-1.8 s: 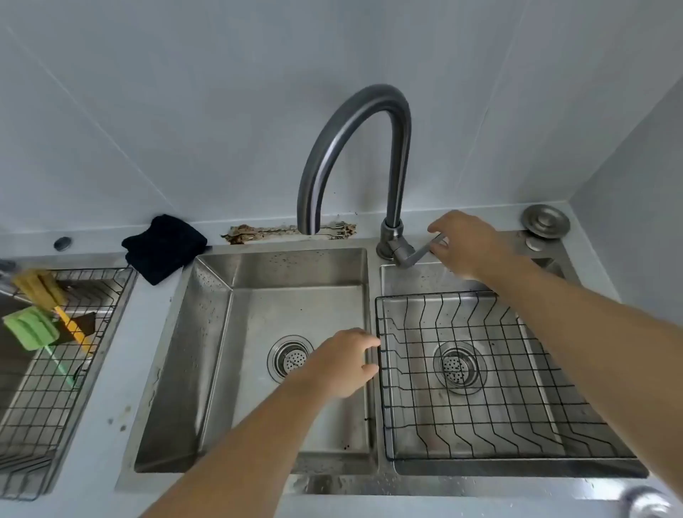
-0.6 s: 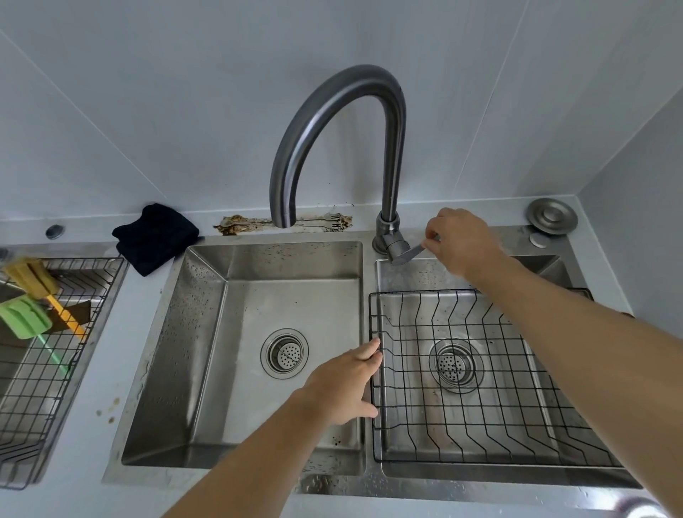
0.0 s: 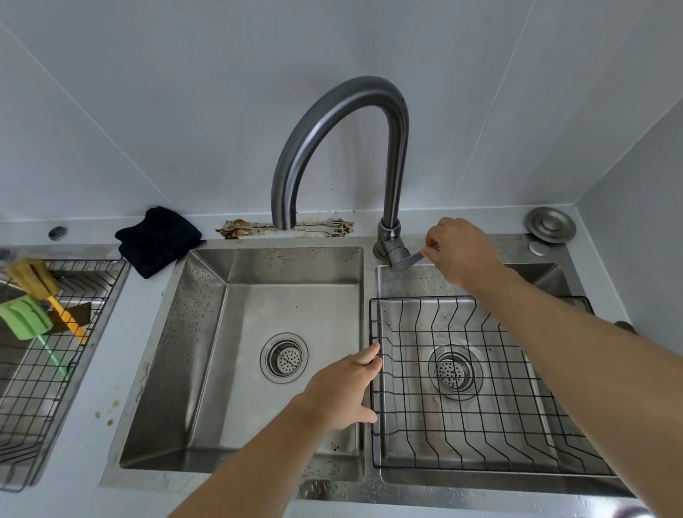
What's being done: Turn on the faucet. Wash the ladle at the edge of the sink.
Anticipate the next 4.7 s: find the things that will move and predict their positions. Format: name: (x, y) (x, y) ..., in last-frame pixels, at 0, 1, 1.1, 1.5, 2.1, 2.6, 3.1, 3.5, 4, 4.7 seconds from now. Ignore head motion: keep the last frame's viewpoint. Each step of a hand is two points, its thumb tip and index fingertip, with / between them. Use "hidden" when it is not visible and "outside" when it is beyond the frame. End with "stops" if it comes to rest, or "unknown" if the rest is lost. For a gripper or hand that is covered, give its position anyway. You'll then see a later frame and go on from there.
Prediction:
metal faucet lever handle: (412, 258) (409, 263) (407, 263) (406, 263) (405, 264) (404, 264) (383, 242) stops
twisted metal ladle with fork end: hidden hidden hidden hidden hidden hidden hidden (267, 220) (274, 218) (291, 219)
left hand: (378, 410)/(382, 346) (377, 411)/(382, 347) (377, 411)/(383, 346) (375, 411)/(381, 347) (375, 410)/(381, 347) (376, 410)/(382, 348) (318, 387)/(324, 359) (244, 302)/(237, 313) (250, 225)/(251, 237) (258, 219)/(264, 227)
right hand: (423, 243)/(430, 244) (424, 247)/(429, 248) (423, 248)/(429, 248) (423, 248)/(429, 249) (422, 249)/(428, 248) (425, 256)/(429, 253) (369, 264)/(370, 258) (325, 245)/(323, 242) (320, 219)/(318, 228) (327, 217)/(322, 217)

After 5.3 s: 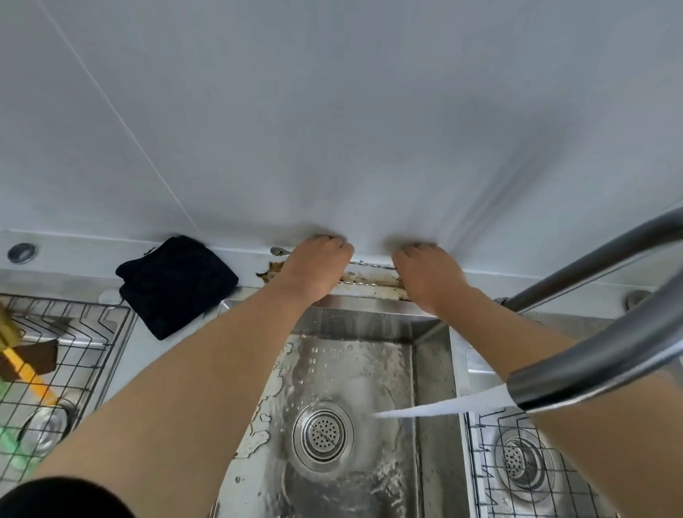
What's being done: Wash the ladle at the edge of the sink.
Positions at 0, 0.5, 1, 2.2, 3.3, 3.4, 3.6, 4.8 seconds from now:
twisted metal ladle with fork end: (365, 264) (351, 287) (341, 393) (353, 475) (369, 450) (377, 446) (369, 416) (428, 436)
left hand: (322, 260)/(339, 256) (299, 282)/(304, 299) (299, 378)/(285, 409) (308, 486)/(307, 504) (338, 446)/(344, 436) (360, 451)/(358, 450) (419, 436)/(424, 441) (443, 441)/(446, 442)
right hand: (417, 271)/(403, 264) (405, 272)/(396, 282) (427, 369)/(408, 370) (395, 430)/(392, 404) (436, 405)/(426, 413) (448, 403)/(441, 415) (459, 411)/(456, 402) (472, 481)/(467, 485)

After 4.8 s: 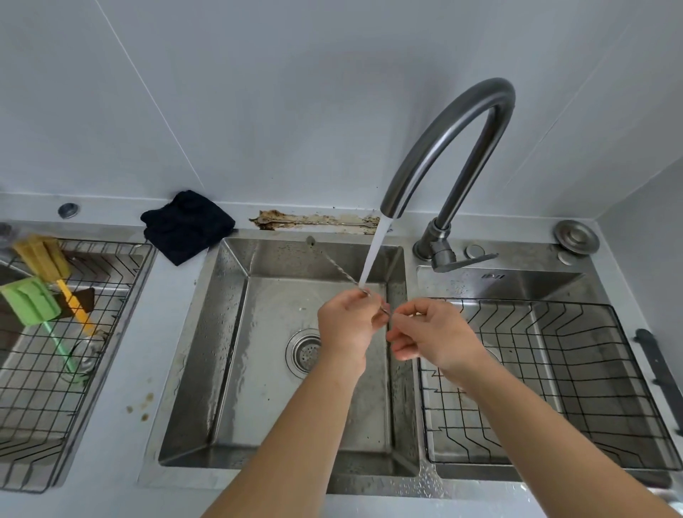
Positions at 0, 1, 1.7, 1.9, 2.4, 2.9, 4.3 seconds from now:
twisted metal ladle with fork end: (361, 286) (397, 341) (400, 341) (403, 336) (385, 309) (335, 281) (299, 385)
left hand: (378, 302)/(379, 299) (366, 301)/(371, 303) (354, 282)/(363, 285) (360, 285)/(368, 284) (354, 280)/(352, 280) (297, 262)/(301, 266) (271, 378)/(276, 384)
right hand: (395, 321)/(392, 324) (412, 361)/(411, 369) (414, 358)/(412, 369) (414, 350)/(414, 356) (395, 320)/(397, 325) (364, 292)/(356, 294) (333, 388)/(334, 392)

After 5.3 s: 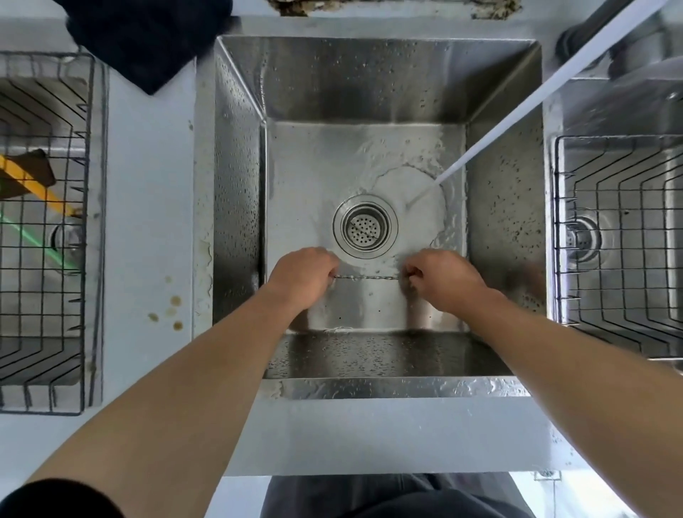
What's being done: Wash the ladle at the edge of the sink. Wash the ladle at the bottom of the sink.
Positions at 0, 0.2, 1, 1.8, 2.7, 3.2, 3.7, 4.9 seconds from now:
twisted metal ladle with fork end: outside outside outside outside outside (384, 51) (372, 143) (379, 168)
left hand: (326, 273)/(340, 274) (329, 271)/(337, 271) (357, 92)/(359, 94) (312, 1)/(323, 22) outside/(313, 2) (272, 69)/(283, 79) (266, 151)/(278, 161) (292, 166)/(311, 168)
right hand: (419, 274)/(413, 279) (423, 262)/(418, 260) (492, 103)/(489, 95) outside outside (524, 3)/(507, 15) (487, 152)/(476, 126) (475, 161)/(470, 180)

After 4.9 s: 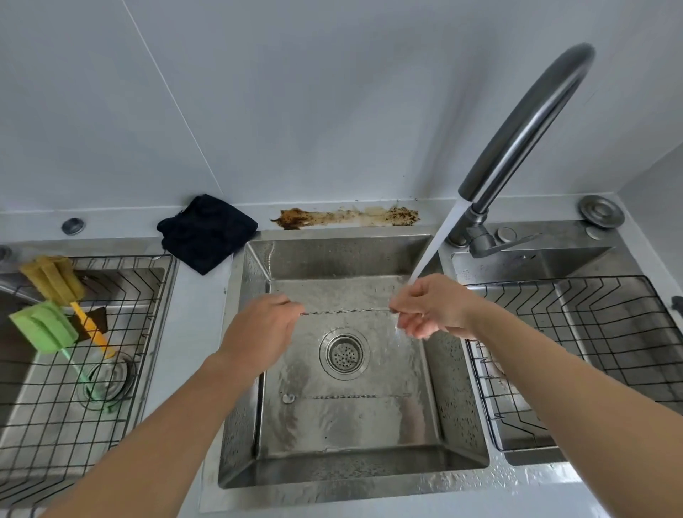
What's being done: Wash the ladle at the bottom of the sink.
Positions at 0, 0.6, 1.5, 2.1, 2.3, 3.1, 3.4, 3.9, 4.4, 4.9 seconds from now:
twisted metal ladle with fork end: (341, 312) (380, 268) (422, 284) (435, 307) (446, 321) (470, 363) (469, 361) (462, 318) (444, 301) (406, 268)
left hand: (289, 314)/(300, 314) (385, 300)/(387, 313) (419, 277)/(424, 278) (418, 281)/(421, 284) (434, 297)/(433, 292) (405, 266)/(413, 281) (419, 264)/(417, 276) (412, 265)/(414, 268) (396, 241)/(406, 249) (380, 249)/(386, 246)
right hand: (392, 306)/(393, 317) (411, 292)/(400, 301) (436, 314)/(432, 322) (440, 332)/(438, 337) (439, 323)/(436, 331) (445, 343)/(446, 352) (443, 337)/(446, 348) (460, 327)/(467, 334) (439, 310)/(444, 316) (413, 277)/(406, 285)

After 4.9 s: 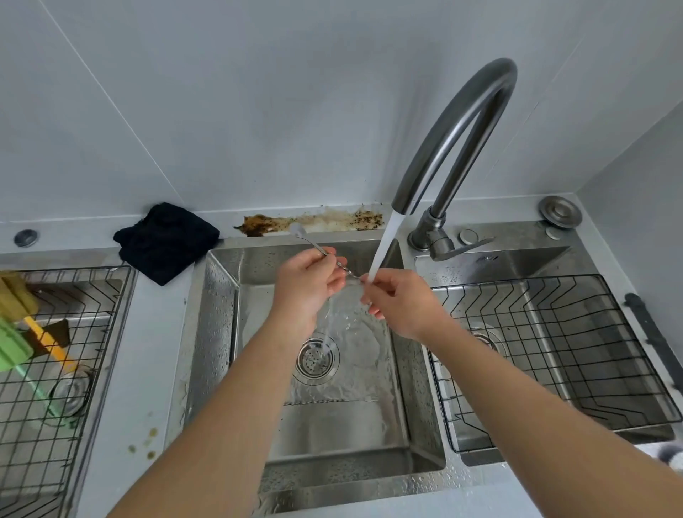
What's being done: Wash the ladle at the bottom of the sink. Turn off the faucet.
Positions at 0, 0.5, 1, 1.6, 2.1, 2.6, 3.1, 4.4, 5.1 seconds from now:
twisted metal ladle with fork end: (356, 277) (329, 269) (320, 285) (390, 302) (416, 315) (386, 321) (349, 327) (318, 392) (324, 378)
left hand: (334, 258)/(338, 255) (279, 248)/(282, 246) (278, 272)/(281, 269) (357, 287)/(364, 291) (346, 285)/(353, 293) (334, 301)/(335, 306) (307, 330)/(308, 325) (292, 394)/(295, 399) (291, 387)/(297, 389)
right hand: (367, 285)/(361, 293) (377, 292)/(365, 288) (377, 298)/(367, 299) (399, 303)/(397, 308) (428, 317)/(428, 326) (415, 335)/(412, 333) (391, 329)/(387, 329) (351, 387)/(347, 390) (451, 281)/(459, 264)

